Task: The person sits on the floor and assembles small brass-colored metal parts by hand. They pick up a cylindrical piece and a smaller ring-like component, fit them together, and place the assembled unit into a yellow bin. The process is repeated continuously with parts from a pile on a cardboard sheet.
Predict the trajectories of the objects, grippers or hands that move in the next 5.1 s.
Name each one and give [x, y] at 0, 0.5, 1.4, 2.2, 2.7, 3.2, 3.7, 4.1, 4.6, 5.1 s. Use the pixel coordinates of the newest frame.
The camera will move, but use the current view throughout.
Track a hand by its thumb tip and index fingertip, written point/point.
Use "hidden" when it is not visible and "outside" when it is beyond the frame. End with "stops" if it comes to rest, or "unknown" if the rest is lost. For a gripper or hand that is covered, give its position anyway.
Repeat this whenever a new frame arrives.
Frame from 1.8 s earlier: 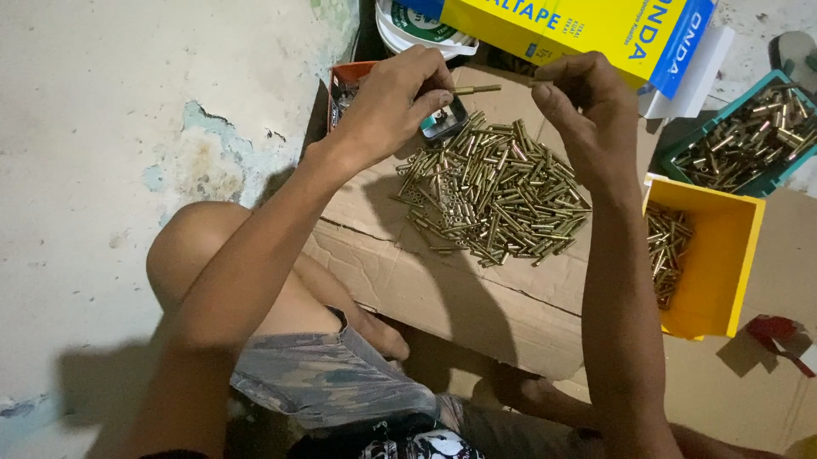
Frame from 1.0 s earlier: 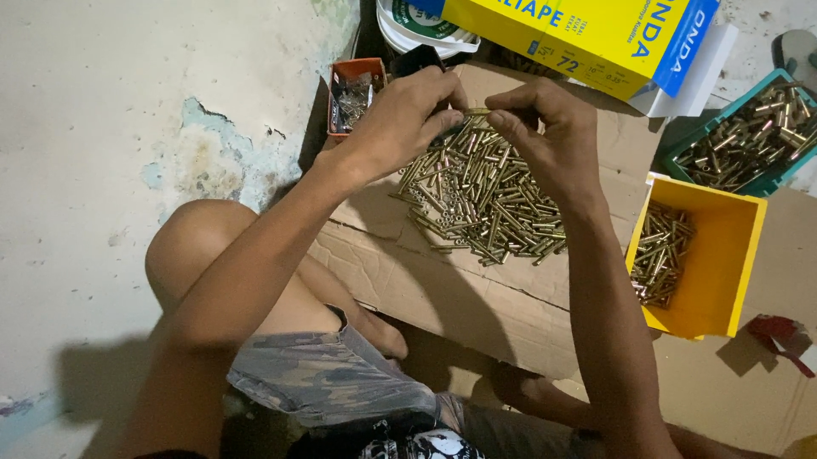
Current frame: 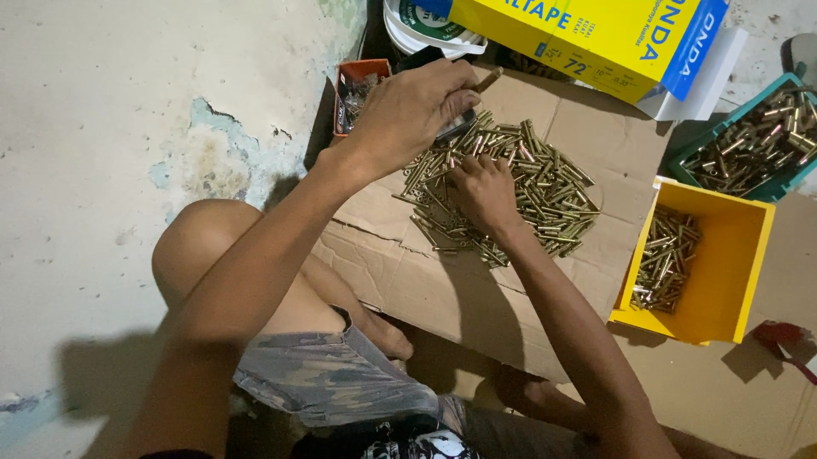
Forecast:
brass threaded bolt: [483, 84] [485, 88] [491, 107] [488, 115] [488, 100] [487, 103] [484, 102] [492, 107] [496, 116] [499, 118]
brass sleeve tube: [489, 79] [490, 84] [496, 104] [494, 114] [493, 98] [492, 100] [489, 100] [496, 106] [502, 115] [503, 116]
small brass washer: hidden hidden [516, 94] [503, 111] [503, 90] [501, 94] [497, 93] [505, 99] [512, 111] [515, 113]
small brass nut: hidden hidden hidden hidden hidden hidden hidden [541, 108] [526, 107] [520, 113]
left hand: [476, 96]/[466, 98] [478, 100]/[469, 101] [478, 118]/[473, 114] [478, 123]/[473, 115] [477, 109]/[479, 105] [474, 113]/[473, 109] [468, 116]/[469, 107] [479, 113]/[477, 113] [485, 127]/[483, 120] [484, 128]/[482, 121]
right hand: [448, 185]/[458, 174] [456, 186]/[452, 168] [532, 93]/[533, 92] [503, 114]/[508, 100] [512, 110]/[515, 94] [453, 203]/[458, 192] [452, 193]/[463, 192] [547, 106]/[558, 100] [528, 111]/[538, 101] [521, 112]/[527, 114]

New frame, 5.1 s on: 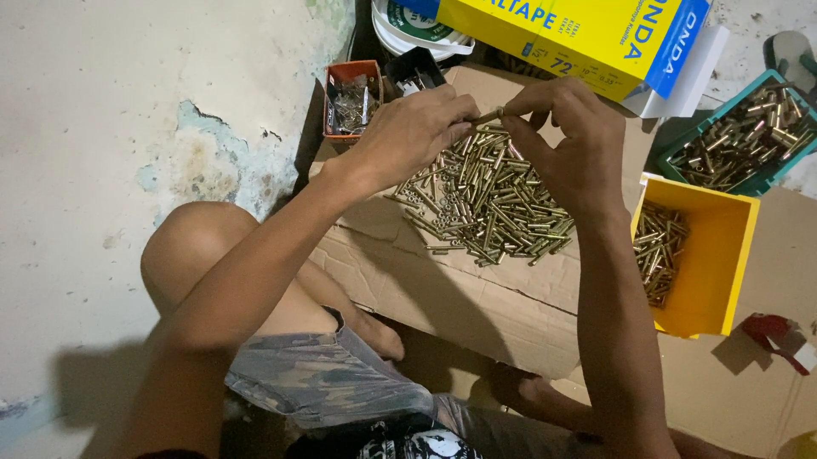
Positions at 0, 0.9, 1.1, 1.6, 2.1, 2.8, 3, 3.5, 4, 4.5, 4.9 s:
brass threaded bolt: [485, 117] [486, 124] [487, 122] [485, 120] [486, 124] [487, 131] [487, 127] [486, 132] [486, 136] [495, 128] [488, 132]
brass sleeve tube: [489, 116] [491, 123] [492, 122] [493, 120] [494, 124] [494, 131] [493, 127] [494, 132] [493, 136] [501, 127] [496, 132]
small brass washer: [500, 112] [505, 120] [506, 120] [508, 120] [509, 124] [509, 125] [509, 126] hidden hidden hidden [510, 133]
small brass nut: [506, 112] [508, 120] [510, 120] [512, 119] [513, 124] [513, 125] [513, 126] [511, 132] stops
left hand: [471, 128]/[470, 121] [471, 134]/[470, 126] [474, 129]/[467, 121] [459, 117]/[458, 113] [437, 122]/[460, 125] [466, 134]/[455, 136] [458, 129]/[450, 132] [465, 136]/[454, 132] [456, 134]/[454, 132] [479, 132]/[468, 125] [485, 134]/[476, 121]
right hand: [506, 112]/[512, 113] [511, 124]/[511, 112] [510, 123]/[517, 113] [512, 124]/[517, 114] [515, 126]/[518, 118] [520, 125]/[521, 141] [515, 130]/[521, 125] [510, 139]/[517, 131] [513, 137]/[514, 150] [524, 119]/[516, 144] [507, 142]/[513, 134]

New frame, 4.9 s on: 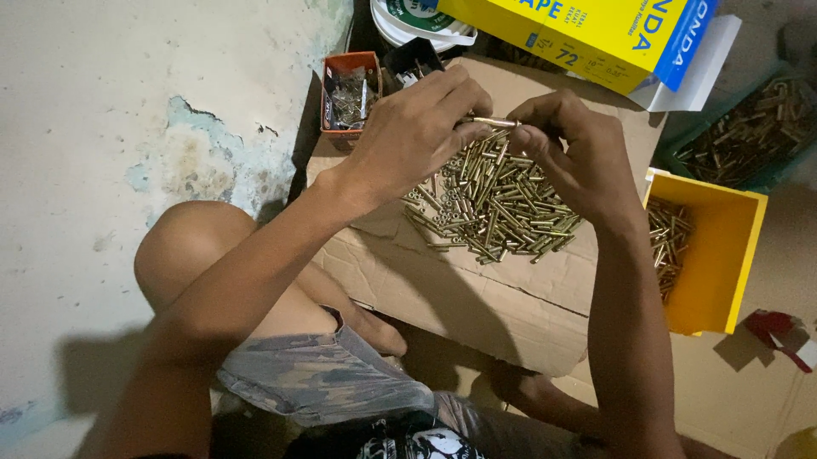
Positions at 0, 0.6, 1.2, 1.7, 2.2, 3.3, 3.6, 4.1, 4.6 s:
brass threaded bolt: [493, 122] [495, 125] [493, 129] [481, 129] [489, 142] hidden hidden hidden hidden
brass sleeve tube: [500, 122] [505, 124] [501, 128] [493, 128] [501, 140] hidden hidden hidden hidden
left hand: [490, 124]/[480, 111] [489, 120]/[487, 115] [484, 134]/[476, 119] [492, 132]/[481, 129] [493, 139]/[486, 131] [437, 180]/[439, 170] [428, 178]/[437, 172] [422, 185]/[431, 182] [421, 181]/[428, 177]
right hand: [512, 133]/[518, 124] [523, 127]/[522, 121] [510, 130]/[512, 122] [514, 129]/[516, 127] [531, 121]/[514, 135] [717, 212]/[723, 217] [719, 229]/[724, 244] [679, 187]/[668, 171] [524, 167]/[520, 162]

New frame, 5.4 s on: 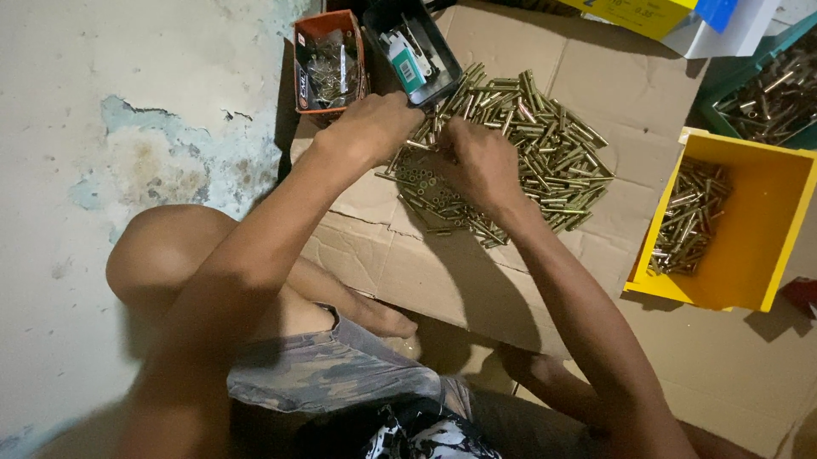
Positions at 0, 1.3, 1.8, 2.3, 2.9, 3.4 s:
left hand: [393, 136]/[407, 126] [401, 148]/[408, 131] [425, 107]/[455, 75] [457, 69]/[446, 49] [459, 58]/[447, 60] [456, 56]/[445, 41]
right hand: [440, 158]/[446, 144] [462, 138]/[468, 125] [473, 144]/[471, 141] [420, 207]/[414, 181] [423, 184]/[437, 181] [482, 129]/[478, 128]

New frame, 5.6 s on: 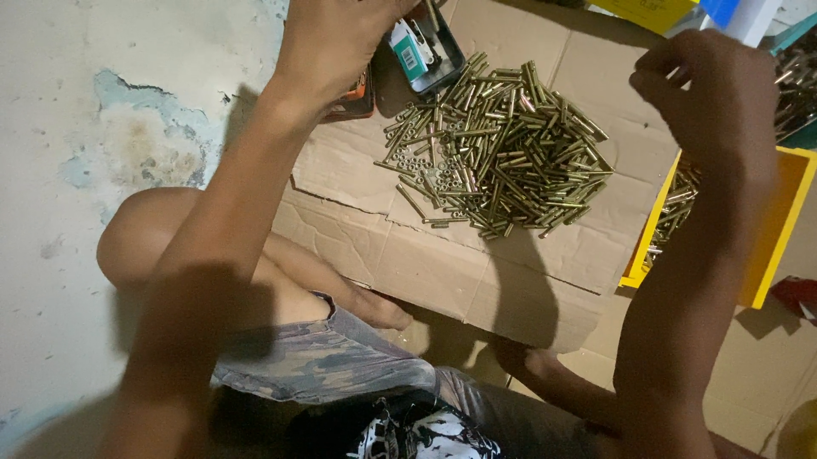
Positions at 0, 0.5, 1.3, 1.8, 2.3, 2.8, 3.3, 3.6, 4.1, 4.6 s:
brass threaded bolt: hidden outside outside outside outside outside [429, 3] [455, 21] [481, 45] [487, 94]
brass sleeve tube: hidden hidden hidden hidden hidden hidden hidden [518, 67] [516, 65] [496, 97]
right hand: [643, 80]/[646, 75] [606, 100]/[614, 87] [600, 116]/[599, 107] [587, 118]/[589, 107] [535, 128]/[537, 110] [521, 121]/[526, 114] [547, 73]/[558, 68] [526, 83]/[542, 71] [531, 75]/[537, 54] [505, 96]/[512, 72]

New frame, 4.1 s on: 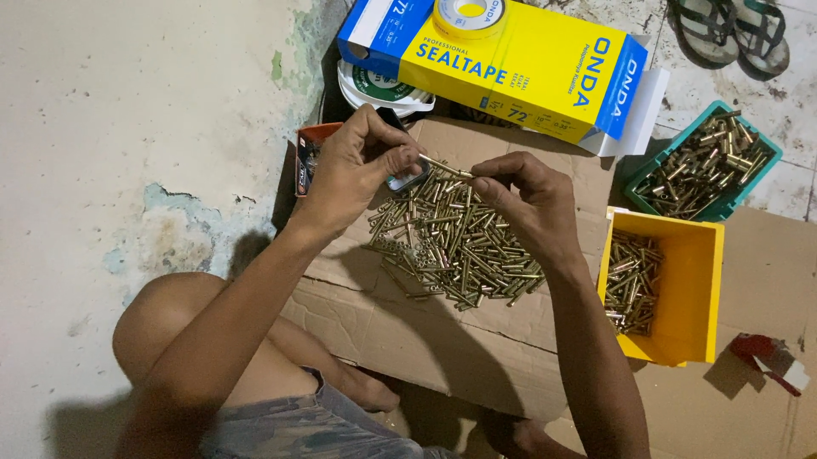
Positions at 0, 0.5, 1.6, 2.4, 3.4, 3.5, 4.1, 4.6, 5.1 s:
brass threaded bolt: [435, 163] [444, 195] [424, 155] [422, 157] [423, 164] [420, 163] [421, 150] [421, 168] [429, 165]
brass sleeve tube: [463, 175] [452, 197] hidden hidden hidden hidden hidden hidden hidden
brass sleeve tube: hidden hidden hidden hidden hidden hidden [476, 147] [435, 166] [434, 161]
left hand: [417, 148]/[407, 143] [445, 193]/[440, 187] [405, 153]/[402, 152] [401, 152]/[398, 150] [404, 159]/[400, 153] [402, 158]/[399, 152] [400, 150]/[396, 147] [414, 164]/[414, 162] [428, 175]/[417, 188]
right hand: [475, 181]/[477, 167] [458, 196]/[461, 179] [410, 255]/[415, 244] [415, 250]/[409, 245] [415, 213]/[415, 199] [412, 215]/[416, 200] [474, 153]/[483, 142] [444, 171]/[451, 158] [433, 173]/[439, 162]

